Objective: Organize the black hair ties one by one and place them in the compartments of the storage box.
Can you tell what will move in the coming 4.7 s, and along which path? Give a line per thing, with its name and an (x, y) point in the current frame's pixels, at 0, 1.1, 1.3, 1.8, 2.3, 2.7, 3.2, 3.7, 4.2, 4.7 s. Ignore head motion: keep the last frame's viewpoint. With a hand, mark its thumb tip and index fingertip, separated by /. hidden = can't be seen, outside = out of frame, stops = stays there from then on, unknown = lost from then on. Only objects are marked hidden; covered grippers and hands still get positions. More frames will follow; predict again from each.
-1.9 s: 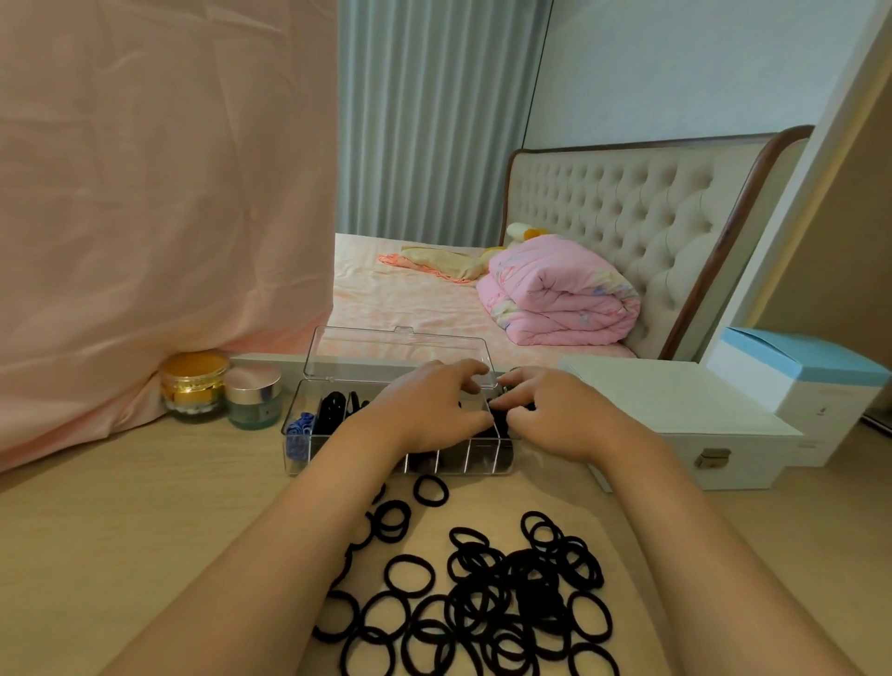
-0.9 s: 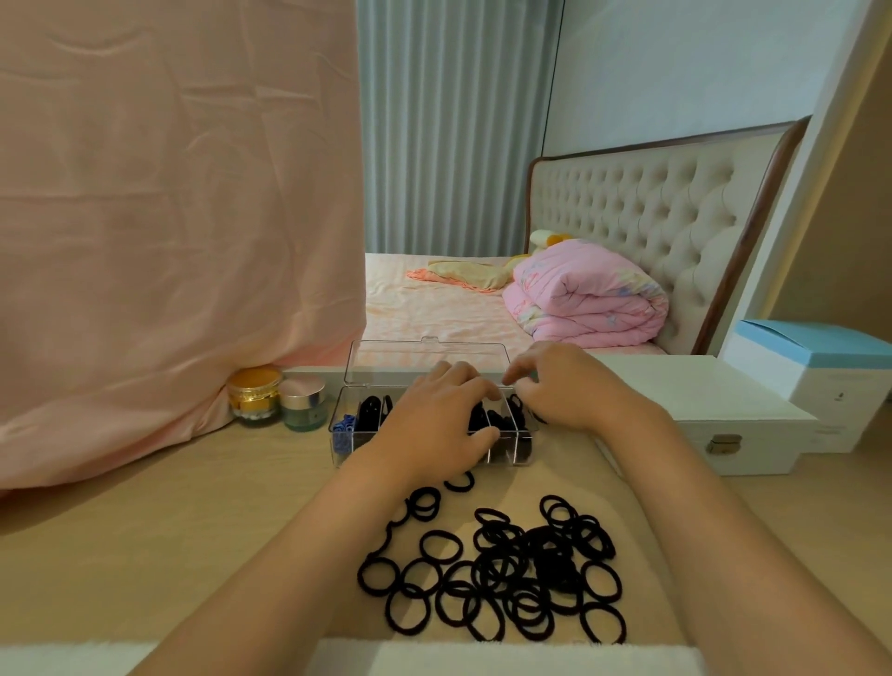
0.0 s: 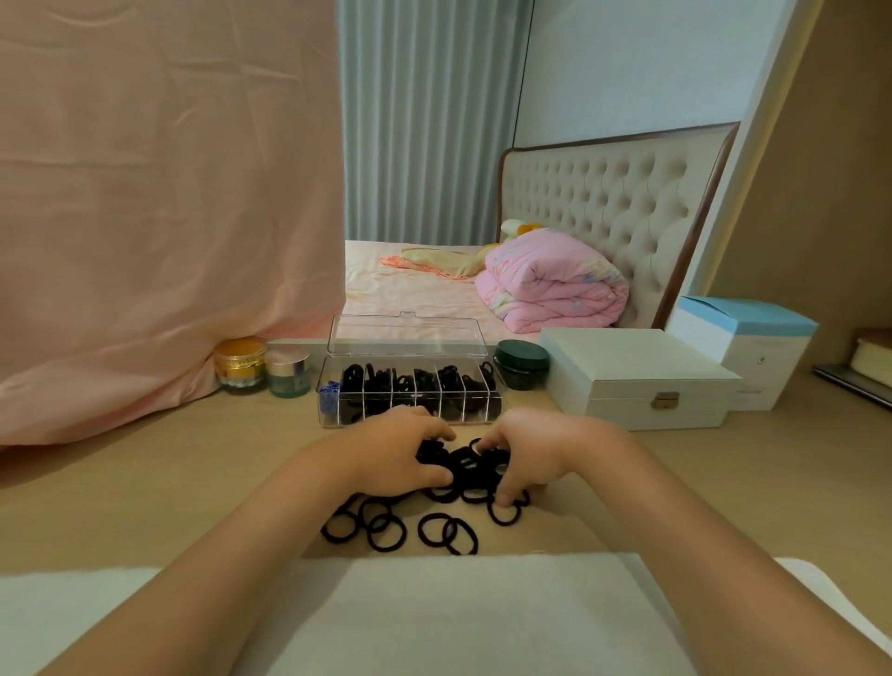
bunch of black hair ties: (467, 466) (457, 465) (460, 464) (439, 415) (441, 423) (438, 412) (452, 412) (434, 416) (439, 390) (482, 334)
left hand: (456, 472)/(461, 428) (467, 483)/(474, 447) (469, 477)/(475, 450) (436, 411)/(434, 411) (446, 418)/(439, 416) (437, 411)/(439, 405) (409, 439)/(417, 414) (417, 399)/(416, 393) (442, 386)/(439, 376) (468, 327)/(461, 321)
right hand: (502, 501)/(473, 440) (495, 466)/(466, 445) (479, 455)/(467, 452) (446, 407)/(434, 409) (435, 425)/(448, 405) (432, 407)/(428, 395) (449, 412)/(445, 398) (440, 418)/(425, 409) (442, 389)/(439, 372) (484, 334)/(478, 322)

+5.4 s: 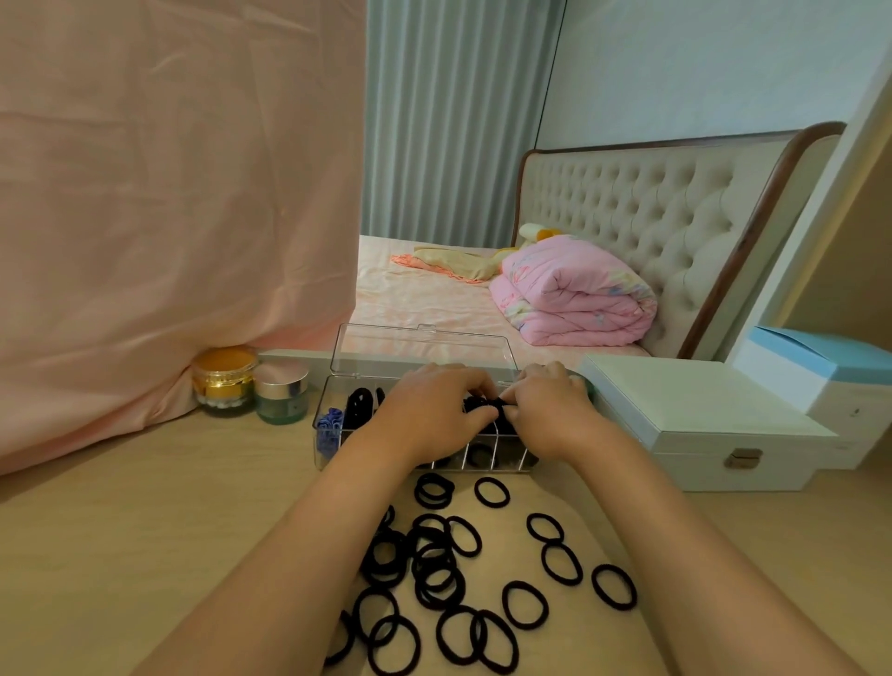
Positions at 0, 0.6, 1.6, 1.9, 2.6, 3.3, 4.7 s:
bunch of black hair ties: hidden hidden hidden hidden (448, 532) (435, 547) (416, 544)
left hand: (495, 402)/(498, 387) (495, 407)/(502, 393) (513, 429)/(499, 371) (519, 436)/(532, 413) (482, 566)/(478, 497) (385, 567)/(404, 478) (348, 528)/(369, 487)
right hand: (503, 403)/(493, 402) (516, 418)/(485, 409) (538, 383)/(504, 376) (549, 498)/(511, 452) (507, 514)/(464, 499) (473, 564)/(430, 490) (401, 535)/(373, 518)

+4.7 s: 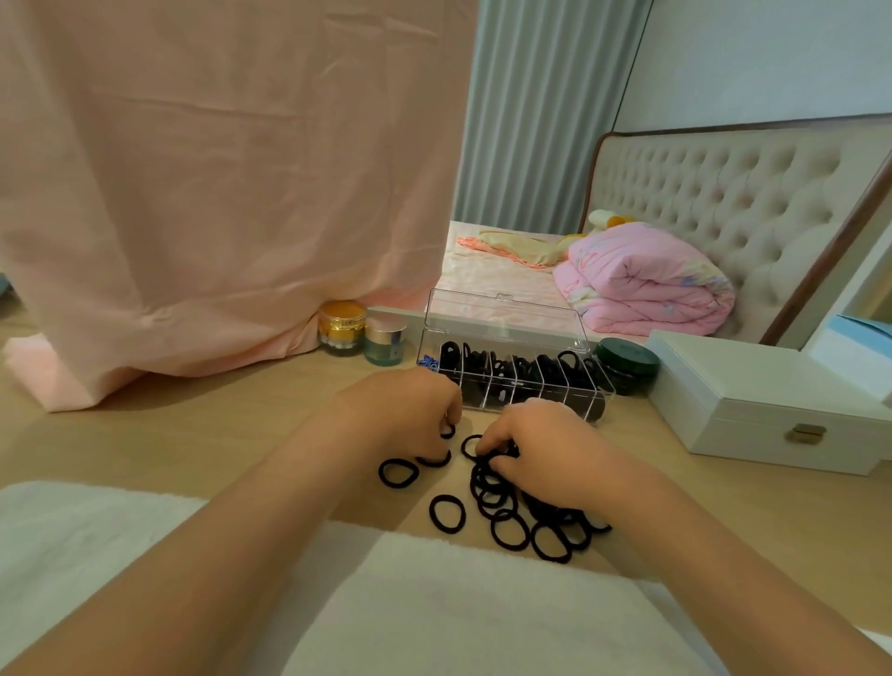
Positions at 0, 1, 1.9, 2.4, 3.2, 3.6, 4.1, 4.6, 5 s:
bunch of black hair ties: (498, 460) (500, 482) (505, 416) (491, 402) (510, 394) (570, 340) (591, 344) (560, 372) (571, 374)
left hand: (443, 442)/(459, 416) (459, 408)/(469, 410) (510, 415)/(511, 416) (487, 404)/(488, 407) (508, 397)/(522, 387) (573, 336)/(566, 327) (552, 357)/(555, 341) (556, 360)/(568, 339) (574, 371)/(578, 354)
right hand: (487, 451)/(463, 438) (499, 487)/(477, 469) (500, 415)/(504, 392) (512, 379)/(500, 382) (520, 388)/(513, 356) (576, 338)/(574, 329) (594, 340)/(598, 336) (563, 360)/(560, 362) (586, 362)/(562, 369)

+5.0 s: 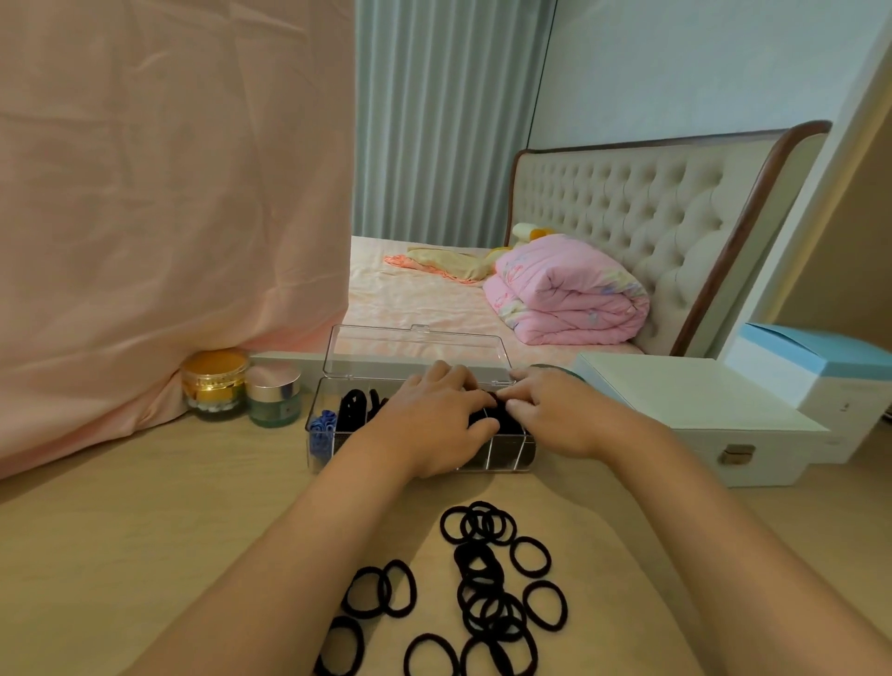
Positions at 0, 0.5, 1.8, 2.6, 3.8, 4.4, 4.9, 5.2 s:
bunch of black hair ties: (498, 413) (478, 416) (469, 425) (497, 413) stops
bunch of black hair ties: (479, 525) (479, 525) (479, 525) (442, 517) (450, 511) (425, 502) (481, 497) (493, 557)
small bunch of black hair ties: hidden hidden hidden hidden (323, 521) (318, 536) (308, 548) (303, 562)
left hand: (498, 414)/(502, 390) (487, 406)/(494, 391) (451, 449)/(453, 436) (397, 550)/(403, 507) (326, 484)/(336, 482) (314, 500)/(349, 475) (328, 516)/(331, 524) (324, 532)/(351, 529)
right hand: (510, 401)/(486, 409) (494, 422)/(475, 407) (497, 413)/(462, 420) (444, 577)/(413, 483) (447, 506)/(433, 500) (412, 496)/(418, 500) (492, 497)/(445, 498) (492, 559)/(467, 559)

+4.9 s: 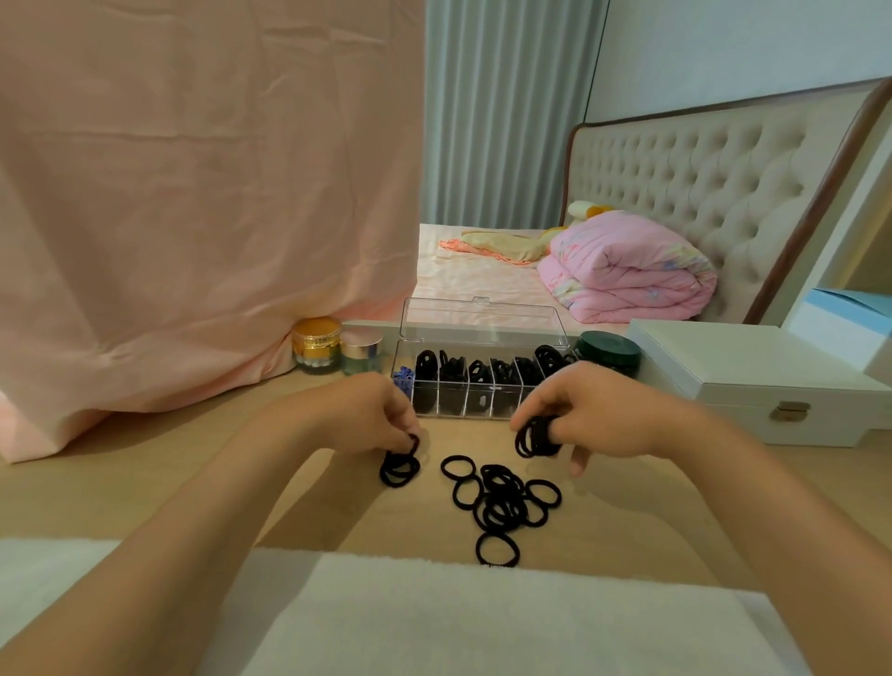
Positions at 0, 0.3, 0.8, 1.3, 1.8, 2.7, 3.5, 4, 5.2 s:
bunch of black hair ties: (538, 436) (552, 489) (542, 450) (509, 477) (494, 428) (483, 426) (477, 330) (451, 357) (468, 357)
small bunch of black hair ties: (400, 464) (396, 474) (427, 437) (452, 457) (470, 431) hidden hidden hidden hidden
left hand: (414, 441)/(417, 447) (411, 453)/(431, 453) (437, 426)/(441, 427) (456, 446)/(460, 438) (478, 431)/(493, 429) (476, 430)/(488, 429) (464, 336)/(475, 330) (449, 348)/(458, 335) (473, 363)/(480, 340)
right hand: (548, 432)/(508, 430) (547, 483)/(527, 483) (543, 446)/(511, 450) (508, 473)/(487, 471) (502, 434)/(481, 424) (478, 401)/(479, 400) (490, 333)/(492, 325) (471, 354)/(472, 356) (502, 346)/(474, 332)

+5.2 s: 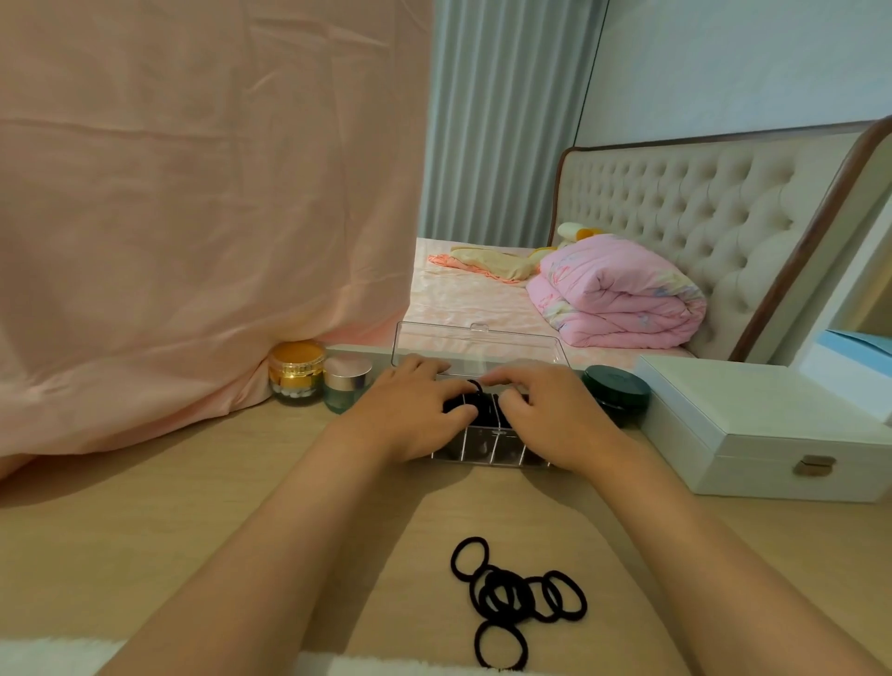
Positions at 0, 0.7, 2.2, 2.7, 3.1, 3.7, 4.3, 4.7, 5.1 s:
bunch of black hair ties: (478, 407) (512, 438) (512, 438) (512, 438) (512, 438) (512, 438) hidden hidden hidden
bunch of black hair ties: (530, 597) (530, 597) (521, 581) (521, 586) (508, 623) (501, 470) (494, 420) (481, 364) (434, 399)
small bunch of black hair ties: (482, 576) (482, 576) (453, 532) (449, 515) (457, 513) (490, 467) hidden hidden hidden
left hand: (474, 402)/(481, 374) (502, 412)/(507, 409) (467, 529)/(448, 518) (452, 509)/(463, 503) (461, 503)/(461, 506) (483, 461)/(500, 470) (488, 419)/(504, 406) (460, 352)/(452, 348) (413, 377)/(430, 375)
right hand: (508, 385)/(476, 367) (527, 459)/(497, 463) (517, 572)/(508, 557) (512, 573)/(488, 560) (501, 611)/(486, 605) (508, 471)/(505, 478) (498, 425)/(494, 387) (482, 361)/(486, 351) (444, 385)/(439, 380)

